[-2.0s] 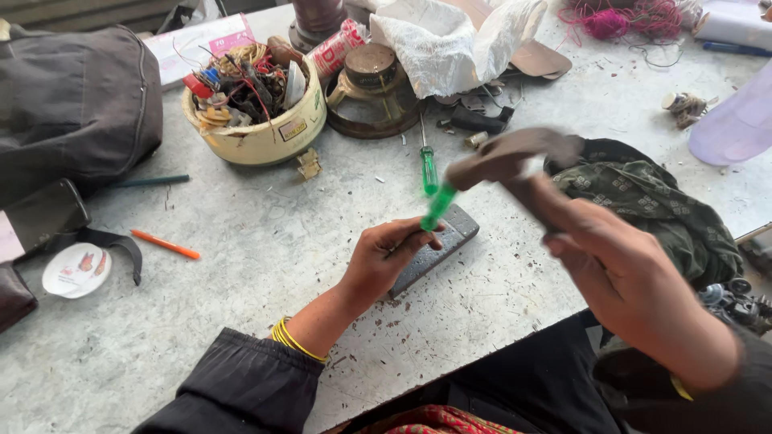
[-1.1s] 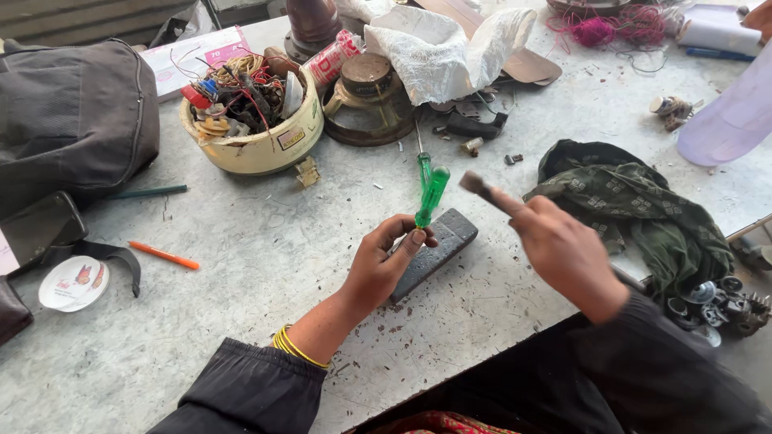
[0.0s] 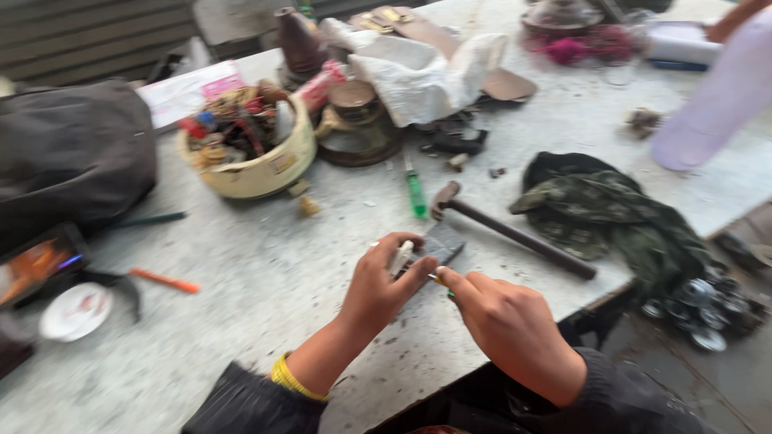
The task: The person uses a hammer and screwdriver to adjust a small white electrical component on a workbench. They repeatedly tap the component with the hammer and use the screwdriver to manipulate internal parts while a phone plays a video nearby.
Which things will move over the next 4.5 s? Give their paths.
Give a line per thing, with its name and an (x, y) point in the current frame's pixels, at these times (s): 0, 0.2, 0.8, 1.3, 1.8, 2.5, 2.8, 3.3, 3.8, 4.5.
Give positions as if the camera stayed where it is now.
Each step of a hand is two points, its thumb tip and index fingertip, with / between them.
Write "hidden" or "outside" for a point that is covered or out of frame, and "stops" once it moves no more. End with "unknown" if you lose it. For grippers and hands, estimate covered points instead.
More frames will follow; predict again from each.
green screwdriver with yellow collar: (446, 289) (446, 298) (456, 309) (464, 325) (457, 342) (456, 313) (461, 317) (462, 323) (473, 342) (481, 326)
small white electrical switch: (402, 257) (398, 260) (412, 276) (415, 292) (395, 271) (395, 285) (399, 284) (404, 290) (422, 294) (413, 290)
left hand: (428, 259)/(415, 242) (421, 253)/(424, 250) (433, 277)/(424, 257) (453, 301)/(427, 296) (410, 251)/(418, 274) (381, 244)/(406, 270) (389, 252)/(416, 268) (432, 279)/(436, 285) (416, 264)/(446, 303) (406, 258)/(436, 276)
right hand: (460, 302)/(445, 273) (454, 312)/(439, 275) (462, 322)/(445, 286) (462, 340)/(449, 305) (454, 359)/(441, 319) (464, 340)/(443, 295) (471, 344)/(442, 303) (465, 347)/(444, 310) (473, 364)/(453, 322) (485, 346)/(466, 304)

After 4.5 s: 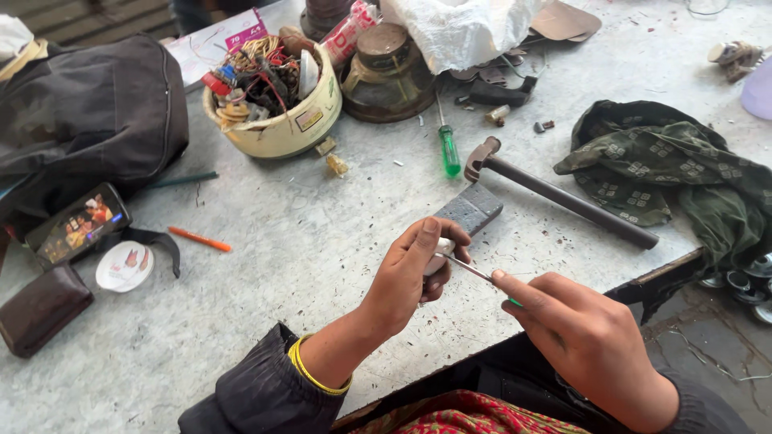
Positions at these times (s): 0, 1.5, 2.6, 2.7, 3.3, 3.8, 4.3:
green screwdriver with yellow collar: (509, 295) (529, 238) (505, 238) (504, 238) (495, 213) (492, 220) (506, 228)
small white electrical switch: (437, 256) (437, 234) (434, 235) (434, 235) (432, 223) (432, 224) (439, 228)
left hand: (429, 221)/(461, 241) (449, 249)/(448, 216) (422, 245)/(437, 223) (421, 243)/(436, 225) (423, 220)/(428, 214) (432, 228)/(432, 212) (442, 246)/(440, 219)
right hand: (512, 315)/(494, 272) (542, 256)/(555, 227) (525, 253)/(541, 219) (525, 253)/(543, 221) (508, 225)/(525, 198) (507, 234)/(523, 209) (523, 243)/(541, 213)

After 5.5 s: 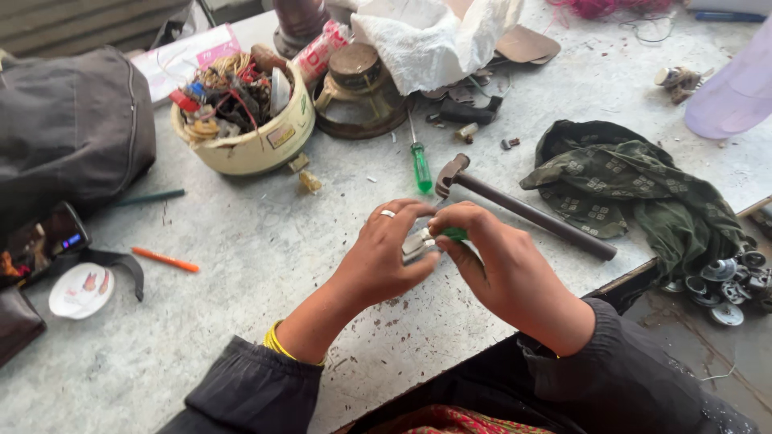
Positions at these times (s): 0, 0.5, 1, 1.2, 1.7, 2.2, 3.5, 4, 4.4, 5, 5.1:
claw hammer: (522, 211) (522, 211) (521, 211) (532, 216) (599, 198) (609, 209) (748, 193) (613, 230) (555, 246) (553, 235) (553, 235)
green screwdriver with yellow collar: (446, 231) (449, 224) (438, 223) (439, 220) (437, 214) (428, 212) (426, 213) (431, 222) (406, 211) (478, 281) (481, 282)
small white electrical switch: (419, 244) hidden hidden hidden hidden hidden hidden hidden hidden (453, 243) (450, 243)
left hand: (430, 253)/(429, 211) (448, 243)/(450, 223) (446, 233)/(458, 218) (447, 231)/(458, 216) (446, 229)/(457, 217) (445, 222)/(456, 214) (441, 227)/(451, 218) (443, 231)/(453, 221) (426, 217)/(442, 210) (466, 272)/(481, 238) (466, 269)/(468, 221)
right hand: (442, 248)/(445, 224) (438, 239)/(437, 192) (499, 221)/(505, 184) (518, 216)/(521, 178) (584, 240)/(588, 190) (595, 253)/(594, 180) (652, 244)/(639, 217) (607, 271)/(628, 196) (532, 242)/(514, 202) (484, 322)/(476, 256) (487, 309)/(476, 264)

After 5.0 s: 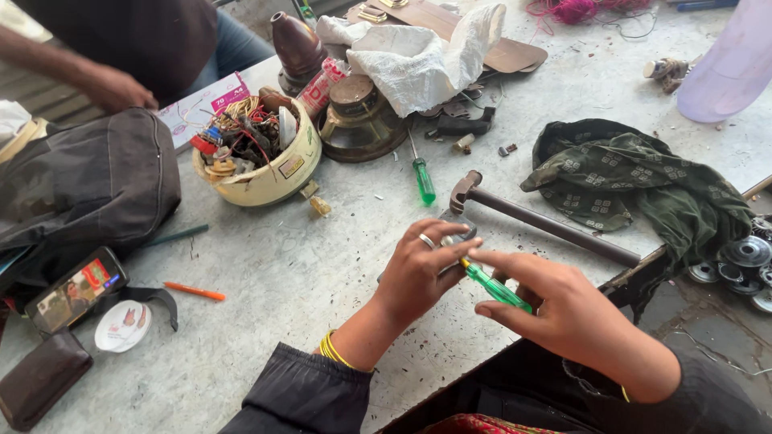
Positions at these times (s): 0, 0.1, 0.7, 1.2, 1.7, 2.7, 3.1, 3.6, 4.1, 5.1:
green screwdriver with yellow collar: (480, 277) (482, 277) (489, 280) (522, 290) (536, 299) (554, 297) (554, 300) (519, 273) (509, 275) (507, 271)
small white electrical switch: (452, 244) (450, 244) (437, 245) (437, 248) (443, 253) (457, 260) (456, 272) (452, 292) (430, 308) (449, 340)
left hand: (468, 270)/(478, 236) (469, 268)/(464, 221) (452, 261)/(436, 227) (453, 264)/(451, 229) (465, 272)/(461, 220) (452, 269)/(474, 233) (441, 268)/(485, 240) (429, 270)/(479, 261) (411, 282)/(464, 272) (434, 307)/(472, 315)
right hand: (489, 316)/(475, 253) (490, 303)/(475, 261) (489, 304)/(482, 261) (545, 318)/(521, 284) (554, 330)/(535, 283) (571, 322)/(555, 284) (569, 331)/(558, 283) (524, 299)/(519, 259) (516, 298)/(508, 262) (514, 295)/(508, 262)

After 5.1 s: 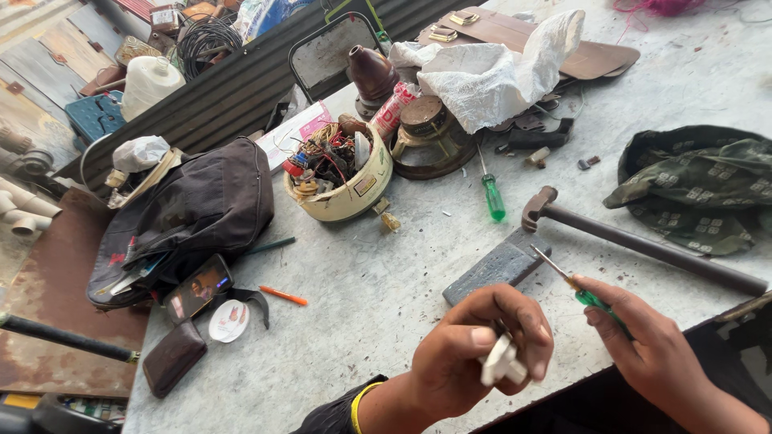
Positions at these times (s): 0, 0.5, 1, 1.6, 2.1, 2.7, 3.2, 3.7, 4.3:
green screwdriver with yellow collar: (580, 293) (597, 311) (616, 315) (611, 304) (614, 308) (615, 318) (615, 314) (607, 311) (608, 318)
small white electrical switch: (502, 360) (541, 296) (540, 297) (530, 298) (529, 301) (530, 311) (535, 308) (540, 307) (543, 300)
left hand: (486, 326)/(526, 337) (523, 325)/(532, 250) (484, 288)/(549, 268) (466, 273)/(544, 271) (470, 276)/(546, 273) (471, 284)/(548, 285) (483, 293)/(547, 278) (498, 313)/(543, 274) (510, 324)/(540, 265)
right hand: (588, 319)/(581, 284) (589, 321)/(587, 293) (598, 313)/(594, 305) (615, 321)/(600, 293) (610, 320)/(598, 299) (597, 313)/(589, 304) (597, 313)/(591, 292) (597, 324)/(593, 285) (591, 320)/(592, 284)

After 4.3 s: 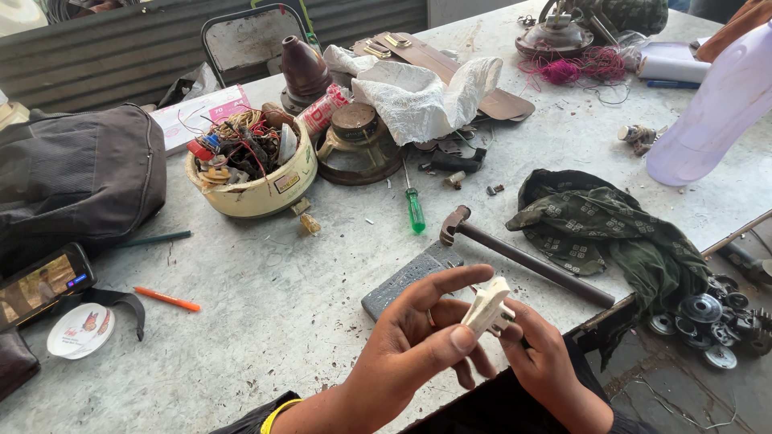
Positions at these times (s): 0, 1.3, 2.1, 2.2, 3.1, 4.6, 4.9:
green screwdriver with yellow collar: (513, 328) (477, 316) (480, 289) (480, 288) (471, 247) (480, 277) (510, 263)
small white electrical switch: (487, 309) (414, 269) (420, 262) (420, 265) (419, 265) (422, 258) (442, 264)
left hand: (462, 331)/(481, 276) (421, 277)/(423, 257) (413, 278)/(417, 238) (414, 279)/(423, 249) (426, 275)/(430, 254) (426, 272)/(432, 249) (444, 280)/(446, 239)
right hand: (499, 330)/(501, 297) (481, 335)/(469, 303) (482, 306)/(477, 277) (485, 307)/(477, 280) (472, 252)/(461, 247) (477, 295)/(473, 263) (498, 285)/(480, 266)

